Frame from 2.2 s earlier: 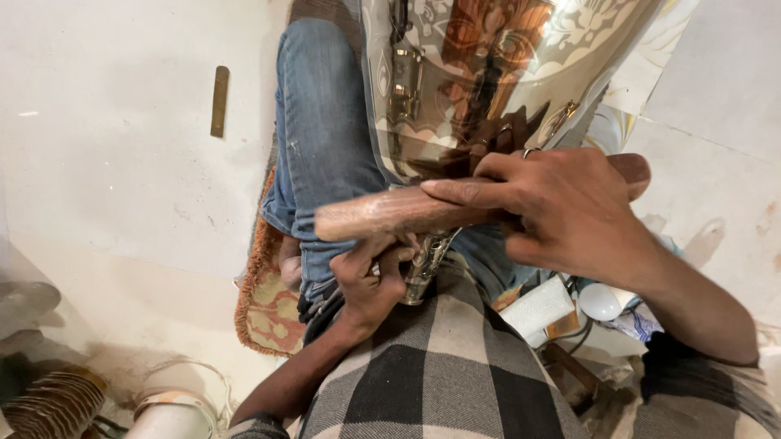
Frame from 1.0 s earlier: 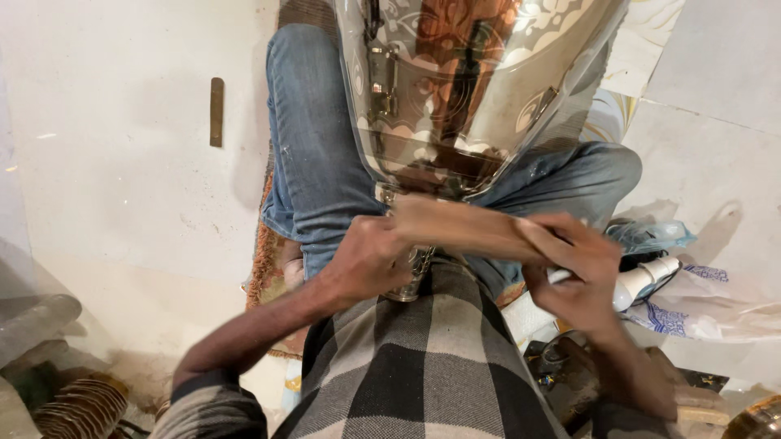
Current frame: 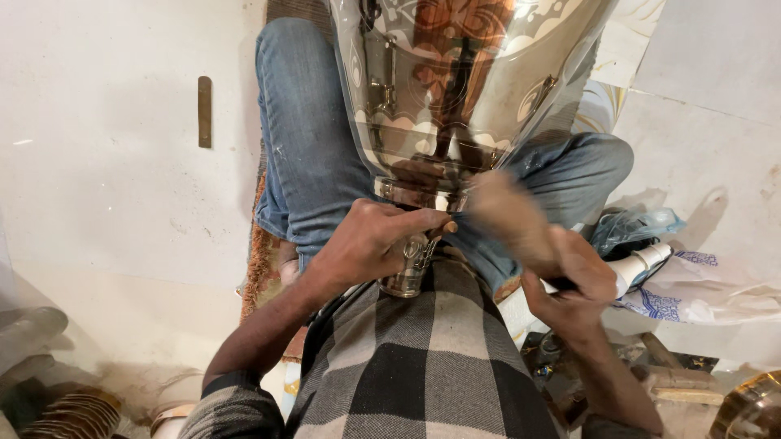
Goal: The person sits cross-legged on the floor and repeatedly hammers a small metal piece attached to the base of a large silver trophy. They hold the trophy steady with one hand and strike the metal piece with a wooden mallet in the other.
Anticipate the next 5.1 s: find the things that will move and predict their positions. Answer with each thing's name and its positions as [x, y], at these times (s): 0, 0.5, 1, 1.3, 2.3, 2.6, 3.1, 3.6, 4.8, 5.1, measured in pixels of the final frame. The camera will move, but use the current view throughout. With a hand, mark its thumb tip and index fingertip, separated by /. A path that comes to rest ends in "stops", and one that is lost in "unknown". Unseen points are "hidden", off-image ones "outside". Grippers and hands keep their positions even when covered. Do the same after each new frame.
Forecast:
large engraved silver trophy: [451, 83] [458, 79] [459, 81] [459, 81] [461, 22] [441, 58] [441, 93] [437, 111] [444, 146] [443, 151]
wooden stick mallet: [525, 234] [506, 191] [641, 135] [530, 234] [472, 244] [475, 241] [481, 243] [501, 244] [541, 236] [512, 245]
small metal chisel: [442, 228] [394, 211] [346, 193] [344, 168] hidden hidden hidden hidden [443, 234] [446, 246]
left hand: [400, 236]/[442, 216] [403, 227]/[403, 218] [361, 205]/[348, 183] [348, 181]/[349, 161] outside unknown
right hand: [530, 258]/[551, 225] [529, 192]/[467, 167] [548, 189]/[589, 143] [507, 248]/[515, 220] [471, 251]/[437, 234] [470, 255]/[439, 234] [489, 239]/[455, 243] [493, 251]/[471, 245] [491, 261]/[496, 249] [482, 270]/[491, 263]

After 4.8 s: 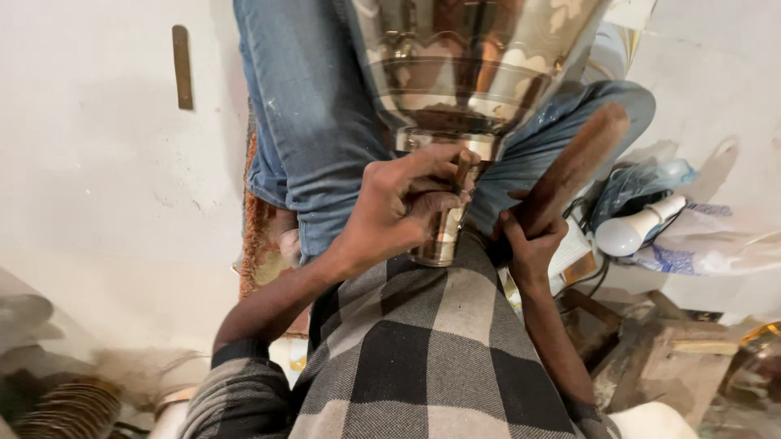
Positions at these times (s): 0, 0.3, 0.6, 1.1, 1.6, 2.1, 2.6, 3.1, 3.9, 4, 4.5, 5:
large engraved silver trophy: [464, 67] [461, 75] [455, 73] [448, 72] [442, 74] [444, 71] [441, 76] [440, 73] [450, 69] [457, 62] [458, 55] [470, 52]
wooden stick mallet: [559, 183] [524, 198] [509, 190] [554, 189] [520, 265] [540, 333] [508, 252] [508, 267] [533, 224] [603, 197] [571, 168] [556, 149]
small metal chisel: [463, 173] [465, 188] [462, 198] [465, 201] [483, 228] [470, 266] [485, 226] [488, 230] [474, 209] [472, 205] [476, 193] [481, 179]
left hand: [447, 195]/[466, 148] [445, 204]/[474, 171] [429, 213]/[468, 175] [410, 220]/[470, 185] [432, 213]/[493, 215] [436, 233]/[479, 251] [438, 205]/[492, 212] [437, 208]/[489, 220] [414, 205]/[477, 196] [414, 214]/[475, 187] [413, 203]/[433, 177] [458, 184]/[497, 154]
right hand: [505, 213]/[509, 201] [493, 226]/[503, 219] [505, 230]/[514, 215] [561, 240]/[566, 219] [519, 282]/[527, 269] [493, 286]/[503, 286] [489, 271]/[498, 261] [506, 275]/[514, 269] [552, 249]/[558, 242] [558, 244]/[577, 247] [590, 193]/[591, 175] [500, 198]/[513, 198]

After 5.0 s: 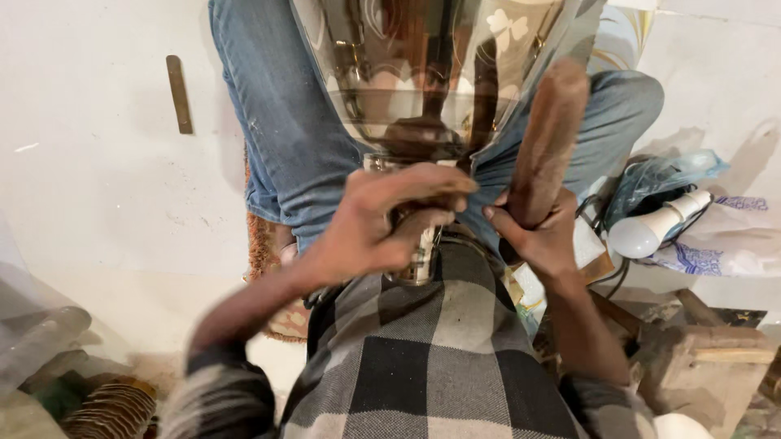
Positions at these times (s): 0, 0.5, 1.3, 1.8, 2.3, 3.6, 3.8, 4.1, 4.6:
large engraved silver trophy: [427, 73] [414, 80] [415, 73] [416, 75] [416, 70] [428, 47] [436, 46] [436, 36] [445, 50]
wooden stick mallet: [543, 159] [506, 238] [494, 285] [500, 254] [550, 264] [553, 156] [551, 140] [524, 127] [562, 171]
small metal chisel: [449, 202] [472, 230] [460, 247] [458, 240] [458, 225] [402, 197] [398, 200] [393, 204] [417, 218]
left hand: [429, 206]/[461, 178] [436, 204]/[484, 219] [448, 215]/[474, 238] [445, 203]/[482, 229] [430, 202]/[467, 208] [392, 203]/[400, 179] [392, 207]/[390, 187] [393, 210]/[386, 193] [397, 215]/[402, 205]
right hand: [487, 211]/[500, 211] [485, 257]/[496, 253] [493, 272]/[511, 264] [496, 262]/[514, 251] [498, 261]/[506, 249] [569, 183]/[555, 152] [574, 165]/[562, 140] [554, 152]/[557, 127] [582, 187]/[595, 166]

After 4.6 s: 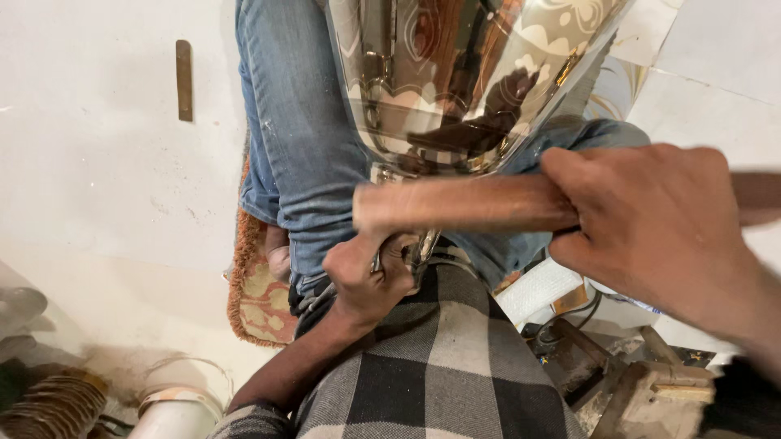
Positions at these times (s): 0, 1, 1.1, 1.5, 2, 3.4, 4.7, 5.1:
large engraved silver trophy: [461, 79] [448, 95] [449, 97] [453, 95] [461, 81] [455, 104] [420, 135] [423, 134]
wooden stick mallet: [555, 202] [508, 281] [541, 278] [583, 258] [542, 177] [541, 210] [482, 258] [488, 259]
small metal chisel: [418, 231] [457, 260] [461, 262] [449, 241] [415, 215] [473, 227] [456, 235] [454, 241]
left hand: [398, 226]/[404, 217] [426, 228]/[468, 242] [425, 227]/[465, 240] [412, 231]/[451, 231] [399, 224]/[416, 200] [429, 227]/[467, 209] [425, 213]/[450, 218] [428, 215]/[452, 225]
right hand: [571, 220]/[585, 201] [507, 283]/[522, 284] [512, 275]/[521, 277] [526, 261]/[543, 256] [589, 218]/[598, 210] [487, 241]/[500, 236] [475, 274]/[484, 271] [480, 274]/[490, 275]

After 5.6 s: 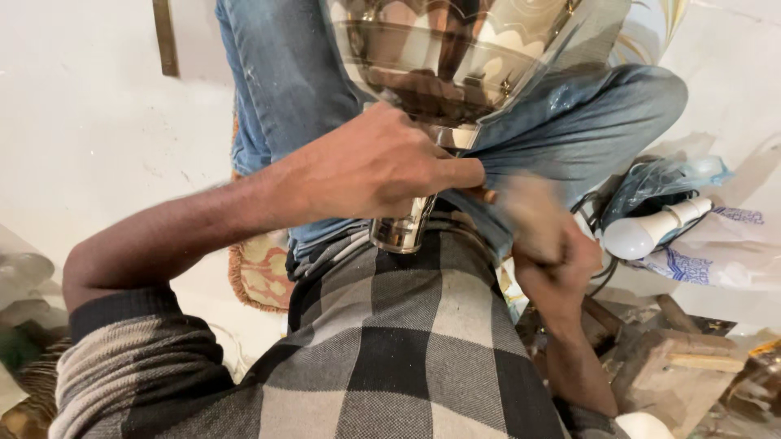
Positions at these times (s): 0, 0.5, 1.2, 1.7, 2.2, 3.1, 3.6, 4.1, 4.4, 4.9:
large engraved silver trophy: [449, 59] [465, 39] [483, 12] outside outside outside outside outside outside outside
wooden stick mallet: [537, 219] [617, 234] [583, 169] [610, 67] outside [561, 55] [508, 30] [520, 73] [525, 82] [490, 71]
small metal chisel: [480, 193] [478, 190] [463, 172] [446, 151] [435, 145] [421, 138] [407, 152] [408, 171] [408, 173] [401, 177]
left hand: [428, 166]/[476, 172] [422, 158]/[467, 170] [428, 171]/[469, 154] [419, 173]/[437, 134] [413, 164]/[427, 126] [409, 162]/[415, 118] [398, 168]/[401, 136] [397, 175]/[391, 142] [400, 176]/[394, 149] [398, 181]/[385, 159]
right hand: [522, 231]/[534, 222] [541, 220]/[565, 221] [613, 191]/[629, 180] [623, 165]/[640, 128] [619, 121]/[630, 75] [667, 114]/[550, 20] [624, 87]/[504, 30] [625, 74]/[490, 46] [612, 90]/[486, 70] [603, 96]/[463, 65]

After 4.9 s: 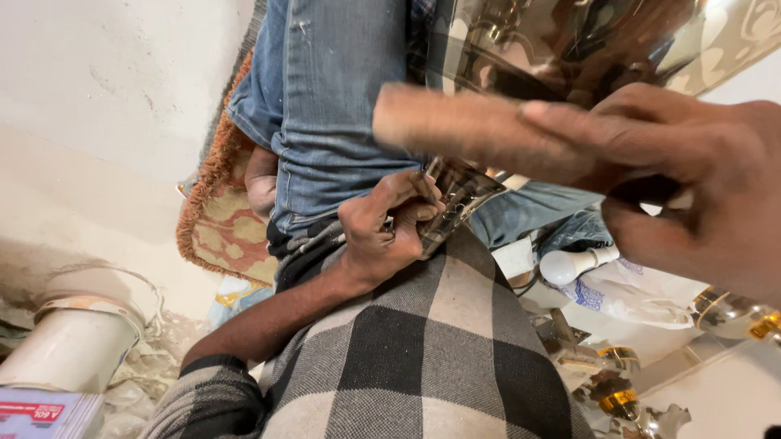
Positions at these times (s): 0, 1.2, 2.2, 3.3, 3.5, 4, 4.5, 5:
large engraved silver trophy: [567, 61] [552, 77] [580, 69] [583, 59] stops
wooden stick mallet: [549, 144] [630, 168] [603, 199] [613, 218] [613, 220] [633, 219] [599, 234] [578, 262]
small metal chisel: [431, 194] [443, 144] [490, 178] [483, 196] [485, 194] [480, 198] [470, 205] [458, 216]
left hand: [423, 194]/[425, 177] [441, 157]/[451, 122] [474, 200]/[489, 177] [452, 203]/[484, 184] [457, 200]/[483, 184] [452, 202]/[482, 188] [441, 210]/[472, 195] [442, 217]/[465, 204]
right hand: [623, 196]/[532, 132] [572, 233]/[596, 190] [628, 272]/[632, 223] [608, 295]/[621, 211] [616, 298]/[624, 215] [615, 301]/[629, 214] [615, 310]/[616, 234] [602, 308]/[611, 235]

